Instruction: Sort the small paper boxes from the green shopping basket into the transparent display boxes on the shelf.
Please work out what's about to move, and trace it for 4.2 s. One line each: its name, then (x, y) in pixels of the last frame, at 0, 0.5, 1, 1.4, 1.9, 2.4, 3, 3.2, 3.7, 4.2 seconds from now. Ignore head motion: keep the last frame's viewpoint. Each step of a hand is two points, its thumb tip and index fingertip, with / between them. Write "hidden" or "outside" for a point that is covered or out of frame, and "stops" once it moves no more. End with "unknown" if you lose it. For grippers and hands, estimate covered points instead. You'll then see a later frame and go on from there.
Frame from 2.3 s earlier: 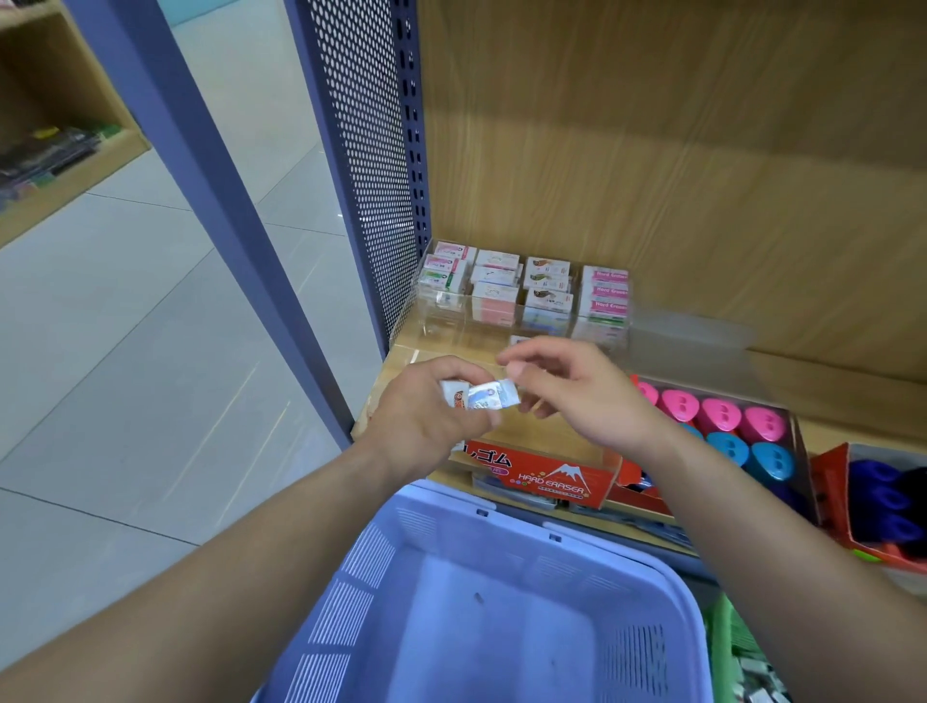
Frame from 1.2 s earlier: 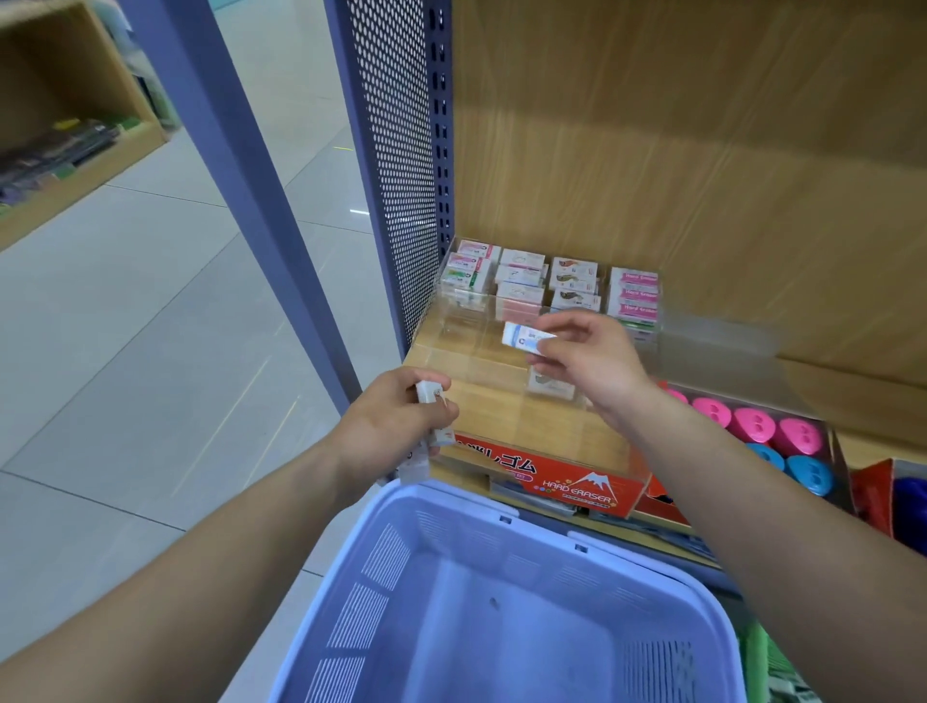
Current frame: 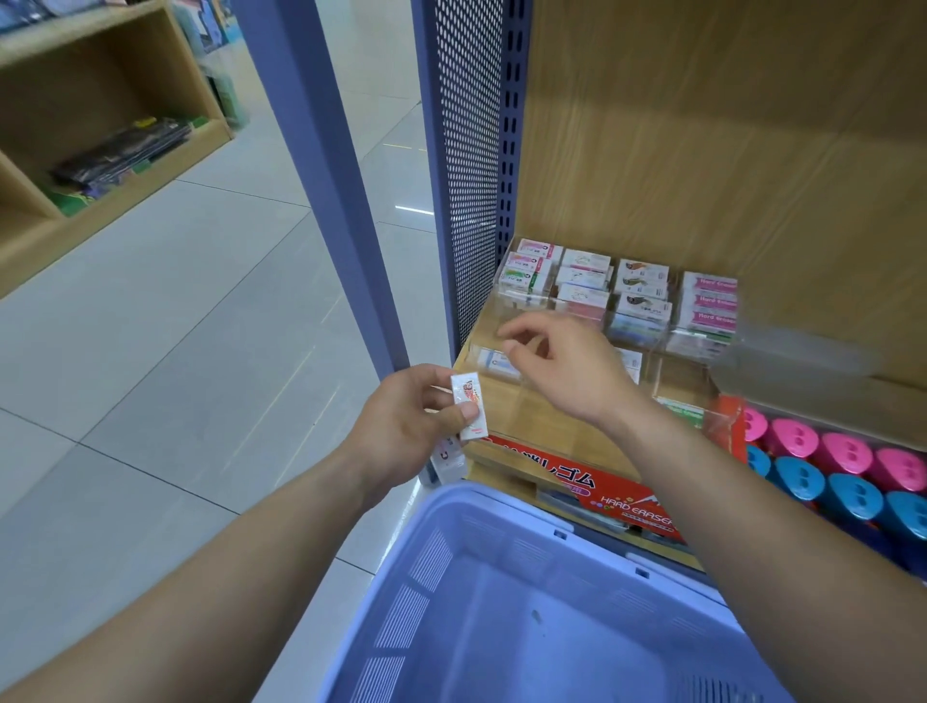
white eraser box with orange picture: (469, 406) (577, 404) (624, 366) (615, 372) stops
pale purple eraser box: (448, 458) (478, 476) (524, 463) (541, 452) (617, 435) (646, 442) (507, 328) (502, 328) (508, 346) (588, 409)
left hand: (472, 410)/(468, 395) (489, 416)/(493, 420) (525, 409)/(531, 402) (538, 394)/(543, 383) (588, 384)/(593, 374) (597, 427)/(599, 395) (486, 433)/(470, 376) (486, 425)/(469, 376) (497, 432)/(481, 384) (779, 692)/(751, 605)
right hand: (508, 340)/(495, 333) (572, 386)/(563, 378) (627, 365)/(628, 361) (636, 359)/(621, 361) (610, 434)/(616, 411) (617, 430)/(622, 425) (518, 324)/(514, 316) (521, 324)/(506, 321) (513, 327)/(511, 330) outside

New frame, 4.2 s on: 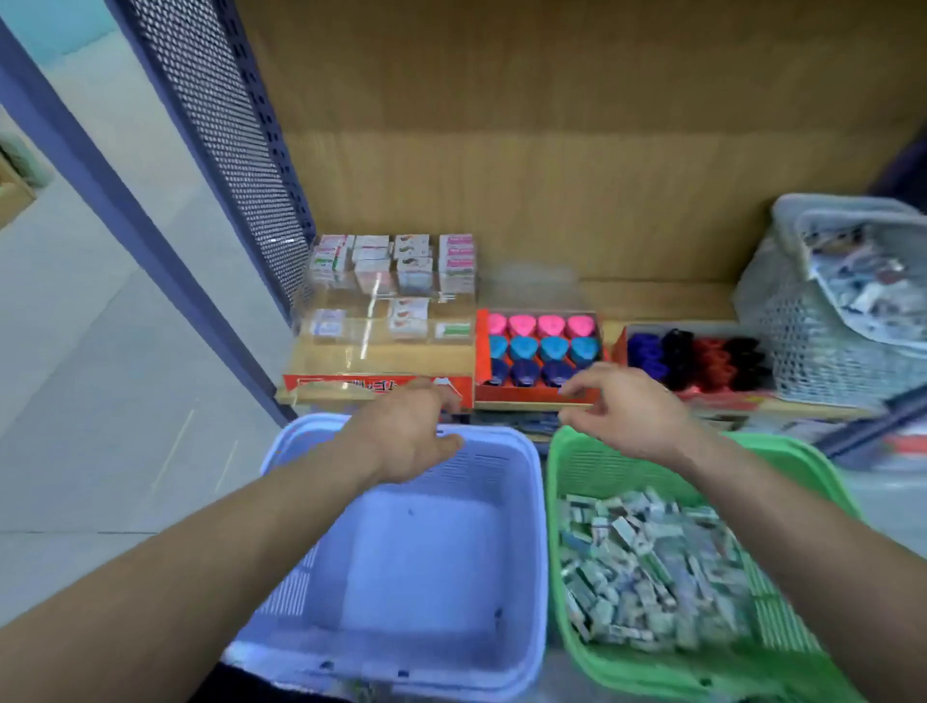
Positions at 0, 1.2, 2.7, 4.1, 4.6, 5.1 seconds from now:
left hand: (462, 434)/(457, 404) (642, 562)/(616, 509) (655, 598)/(630, 552) (664, 528)/(628, 512) (667, 532)/(643, 510) (656, 535)/(622, 521)
right hand: (562, 417)/(564, 400) (651, 531)/(661, 513) (657, 577)/(650, 538) (671, 515)/(664, 500) (681, 501)/(678, 496) (669, 559)/(655, 530)

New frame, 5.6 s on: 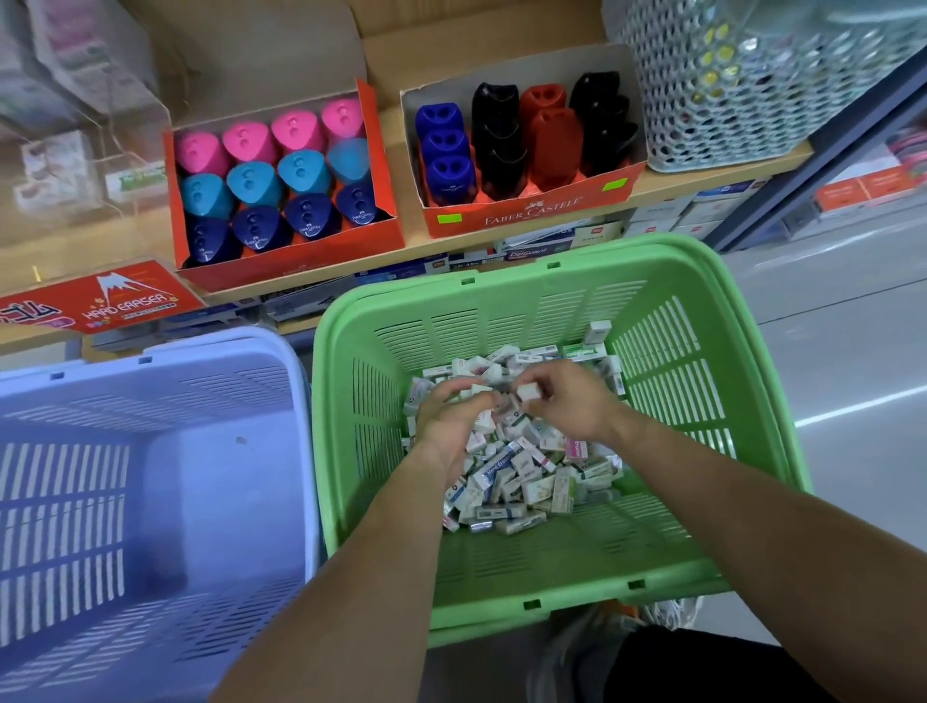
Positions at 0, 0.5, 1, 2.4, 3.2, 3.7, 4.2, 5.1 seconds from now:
plain white eraser box: (529, 391) (533, 340) (69, 359) (70, 215) outside outside outside outside
white eraser box with brown-green picture: hidden hidden hidden hidden outside outside outside (40, 161)
left hand: (508, 394)/(488, 376) (435, 365)/(430, 342) outside outside outside outside outside outside
right hand: (522, 406)/(512, 395) (501, 320)/(474, 332) outside outside outside outside outside (30, 147)/(40, 158)

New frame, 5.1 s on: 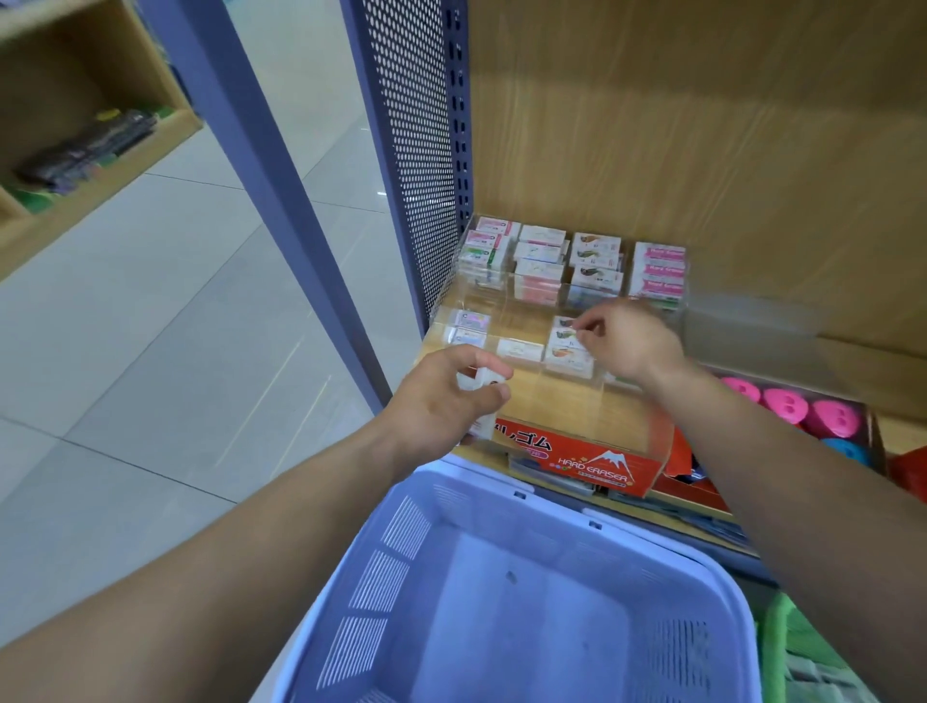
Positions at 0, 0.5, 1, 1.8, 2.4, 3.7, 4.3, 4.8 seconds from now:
white eraser box with small brown picture: (488, 388) (531, 391) (626, 380) (576, 313) (580, 321) stops
white eraser box with faint blue print: hidden hidden hidden (500, 381) (527, 373) (529, 309) (517, 331) (517, 331)
white and pink eraser box: hidden hidden hidden (477, 380) (494, 366) (435, 373) (446, 366) (505, 361)
left hand: (509, 382)/(513, 376) (554, 370)/(524, 362) (506, 386)/(513, 371) (514, 403)/(507, 364) (533, 390)/(524, 357) (436, 392)/(457, 357) (446, 377)/(450, 362) (500, 374)/(503, 357)
right hand: (582, 328)/(574, 331) (544, 408)/(550, 378) (645, 392)/(639, 374) (594, 309)/(595, 315) (535, 395)/(536, 361) (543, 309)/(537, 296) (535, 313)/(532, 329) (522, 362)/(520, 345)

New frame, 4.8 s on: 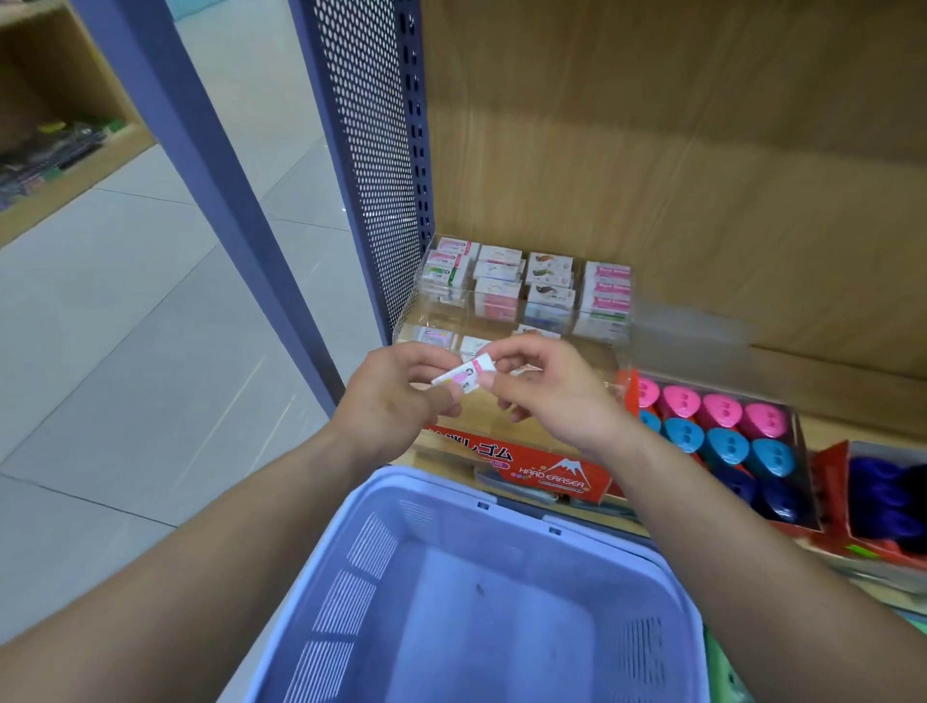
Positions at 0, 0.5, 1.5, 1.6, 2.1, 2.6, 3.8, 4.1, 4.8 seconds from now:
white and pink eraser box: (465, 375) (516, 393) (430, 320) (437, 324) stops
bunch of small white and blue boxes: hidden hidden hidden hidden hidden hidden hidden outside (855, 679)
left hand: (460, 388)/(462, 372) (523, 411)/(516, 374) (404, 394)/(396, 361) (410, 396)/(405, 365) (689, 594)/(679, 550) outside outside/(769, 678) outside/(768, 681) outside/(864, 685)
right hand: (480, 376)/(478, 360) (522, 411)/(523, 393) (441, 311)/(444, 327) (445, 312)/(441, 316) (846, 602)/(837, 579) outside outside outside outside

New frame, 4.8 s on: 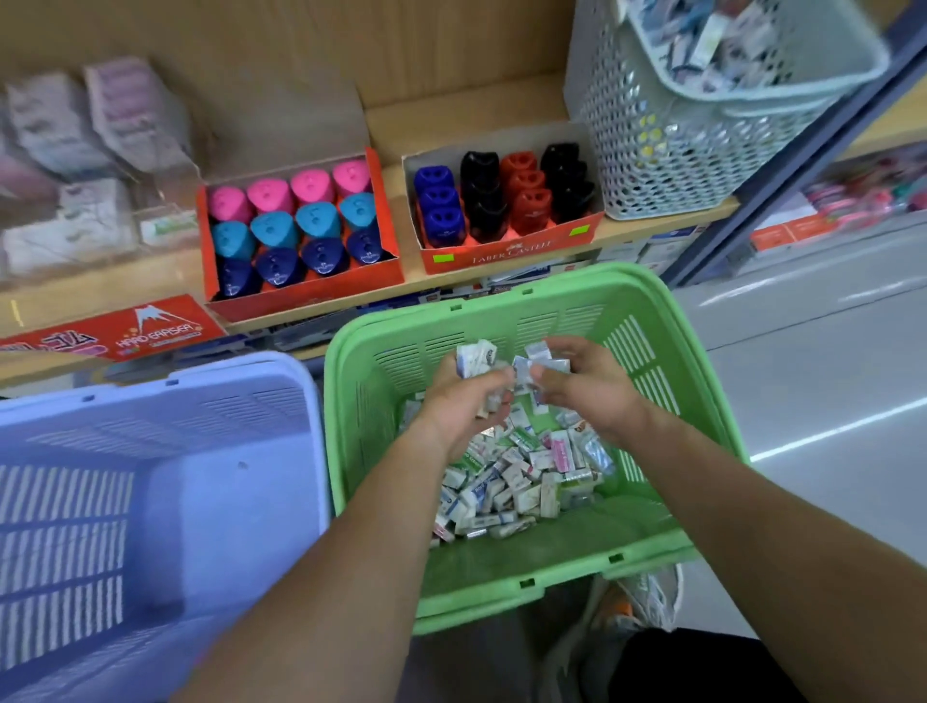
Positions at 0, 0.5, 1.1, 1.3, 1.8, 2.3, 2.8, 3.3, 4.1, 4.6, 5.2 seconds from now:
bunch of small white and blue boxes: (478, 362) (396, 365) (330, 342) (327, 345) (220, 329) outside outside outside outside outside outside
white and green eraser box: hidden hidden (433, 368) (428, 351) (290, 351) (34, 316) outside outside outside hidden hidden
white and dark blue eraser box: hidden hidden hidden (392, 382) (264, 373) outside outside outside outside outside outside
left hand: (518, 377)/(494, 363) (455, 371)/(446, 363) (375, 344)/(377, 327) (382, 350)/(376, 331) (288, 362)/(253, 319) outside outside outside outside outside outside
right hand: (531, 373)/(542, 348) (457, 409)/(450, 370) (418, 397)/(405, 371) (406, 384)/(416, 361) (299, 367)/(267, 359) (60, 334)/(44, 320) outside outside outside outside outside

